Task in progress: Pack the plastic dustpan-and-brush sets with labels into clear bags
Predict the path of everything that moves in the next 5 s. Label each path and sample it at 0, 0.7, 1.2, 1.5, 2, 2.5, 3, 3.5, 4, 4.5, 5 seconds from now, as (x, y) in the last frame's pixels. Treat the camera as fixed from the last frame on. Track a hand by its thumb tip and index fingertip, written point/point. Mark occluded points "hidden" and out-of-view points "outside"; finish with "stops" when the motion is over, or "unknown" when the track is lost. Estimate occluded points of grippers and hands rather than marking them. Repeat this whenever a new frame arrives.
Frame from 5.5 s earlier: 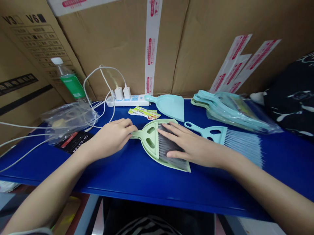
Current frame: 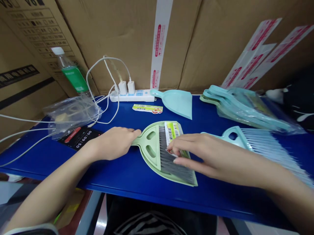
green dustpan and brush set: (162, 149) (162, 150) (162, 150) (163, 150) (166, 154) (172, 158) (175, 159) stops
yellow-green paper label: (174, 137) (176, 155) (176, 153) (177, 154) (181, 158) (189, 162) (194, 164) (197, 166) (193, 168) stops
clear plastic bag: (74, 114) (74, 114) (74, 114) (74, 114) (74, 114) (74, 114) (74, 114) (67, 114) (70, 113) (70, 113) (73, 116)
clear plastic bag: (73, 116) (73, 116) (73, 116) (73, 116) (73, 116) (73, 116) (73, 116) (65, 117) (69, 116) (68, 116) (72, 119)
left hand: (129, 139)/(132, 146) (130, 138)/(132, 146) (130, 138)/(133, 146) (131, 138)/(133, 146) (134, 141)/(136, 149) (140, 143)/(141, 151) (136, 130)/(132, 135) (96, 111)/(97, 107) (100, 114)/(101, 112) (99, 112)/(97, 116) (103, 112)/(99, 118)
right hand: (173, 158)/(170, 160) (172, 164)/(161, 131) (175, 144)/(165, 130) (178, 128)/(171, 123) (183, 127)/(177, 128) (176, 125)/(176, 131) (174, 125)/(175, 133) (189, 160)/(173, 129) (181, 158)/(173, 131) (183, 154)/(173, 133) (183, 128)/(175, 125)

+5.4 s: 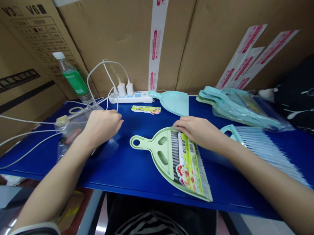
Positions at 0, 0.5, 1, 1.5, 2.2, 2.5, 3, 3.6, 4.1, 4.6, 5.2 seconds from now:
green dustpan and brush set: (173, 157) (177, 153) (180, 145) (182, 144) (183, 150) (181, 154) (175, 150) (173, 147) (169, 148) (171, 151) (170, 154)
yellow-green paper label: (188, 164) (194, 161) (198, 155) (200, 154) (202, 162) (201, 164) (190, 158) (186, 155) (182, 158) (186, 161) (184, 163)
clear plastic bag: (83, 129) (98, 122) (113, 128) (129, 137) (134, 137) (136, 136) (141, 132) (143, 133) (143, 137) (144, 144) (146, 146)
clear plastic bag: (81, 131) (96, 125) (111, 130) (126, 140) (130, 146) (130, 147) (128, 147) (128, 147) (127, 149) (125, 160) (125, 160)
left hand: (120, 120)/(114, 126) (132, 133)/(124, 141) (136, 155)/(136, 162) (150, 168)/(160, 168) (138, 151)/(137, 162) (145, 152)/(147, 162) (146, 150)/(157, 154) (148, 151)/(162, 155) (151, 153)/(167, 157) (125, 128)/(125, 134) (130, 130)/(130, 137)
right hand: (177, 126)/(174, 132) (191, 128)/(182, 132) (192, 120)/(188, 126) (194, 118)/(191, 124) (196, 124)/(191, 131) (194, 128)/(188, 133) (190, 124)/(182, 126) (185, 119)/(182, 123) (182, 120)/(180, 124) (180, 120)/(180, 125) (178, 123)/(178, 129)

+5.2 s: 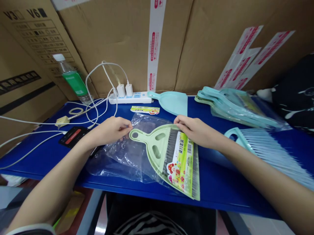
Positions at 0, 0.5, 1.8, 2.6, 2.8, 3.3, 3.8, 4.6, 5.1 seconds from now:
green dustpan and brush set: (168, 153) (169, 154) (157, 138) (156, 136) (156, 135) (156, 135) (157, 135) (156, 135) (154, 135)
yellow-green paper label: (182, 163) (184, 162) (173, 142) (172, 138) (172, 137) (170, 137) (168, 138) (167, 137) (165, 138)
clear plastic bag: (144, 146) (150, 149) (155, 141) (155, 140) stops
left hand: (129, 130)/(129, 137) (134, 134)/(131, 139) (120, 128)/(118, 134) (119, 127)/(118, 133) (119, 128)/(118, 134) (119, 127)/(117, 133) stops
right hand: (176, 123)/(176, 129) (174, 123)/(175, 128) (172, 122)/(172, 107) (167, 135)/(163, 128) (168, 134)/(162, 126) (166, 137)/(163, 130) (165, 137)/(159, 129) (173, 123)/(163, 117) (179, 131)/(165, 116)

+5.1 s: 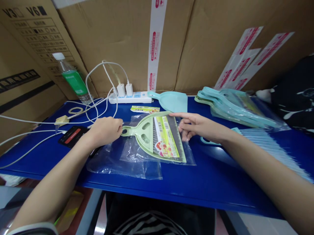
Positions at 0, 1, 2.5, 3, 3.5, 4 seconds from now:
green dustpan and brush set: (154, 135) (147, 135) (146, 138) (144, 140) (145, 139) (151, 133)
yellow-green paper label: (165, 138) (158, 137) (155, 140) (153, 142) (154, 142) (154, 137)
clear plastic bag: (157, 139) (159, 140) (157, 145) (154, 145) (154, 145) (158, 144)
clear plastic bag: (124, 159) (124, 159) (124, 159) (124, 159) (124, 159) (131, 152)
left hand: (118, 126)/(116, 131) (112, 124)/(111, 127) (111, 123)/(110, 126) (118, 121)/(118, 124) (134, 163)/(141, 161) (133, 144)/(138, 152)
right hand: (179, 131)/(165, 115) (173, 126)/(162, 126) (180, 131)/(167, 128) (175, 126)/(168, 121) (173, 124)/(166, 123) (186, 127)/(180, 125)

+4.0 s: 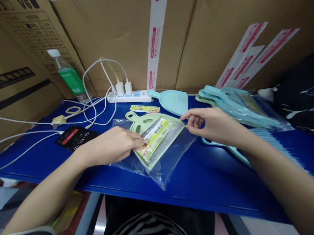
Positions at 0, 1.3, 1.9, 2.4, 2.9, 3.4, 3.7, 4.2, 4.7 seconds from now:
clear plastic bag: (159, 145) (156, 139) (158, 143) (158, 144) (158, 144) (157, 144) (157, 142) (157, 139) (156, 138)
clear plastic bag: (130, 153) (133, 146) stops
left hand: (132, 145)/(138, 153) (137, 153)/(136, 156) (134, 153)/(131, 159) (141, 157)/(136, 161) (144, 154)/(138, 163) (147, 166)/(141, 163) (138, 158)/(140, 163) (136, 148)/(130, 157) (136, 148)/(132, 153)
right hand: (187, 127)/(181, 125) (177, 148)/(179, 146) (181, 156)/(187, 153) (181, 156)/(181, 156) (167, 152)/(168, 159) (163, 156)/(155, 163) (164, 156)/(156, 165) (168, 158)/(175, 163) (171, 149)/(175, 159)

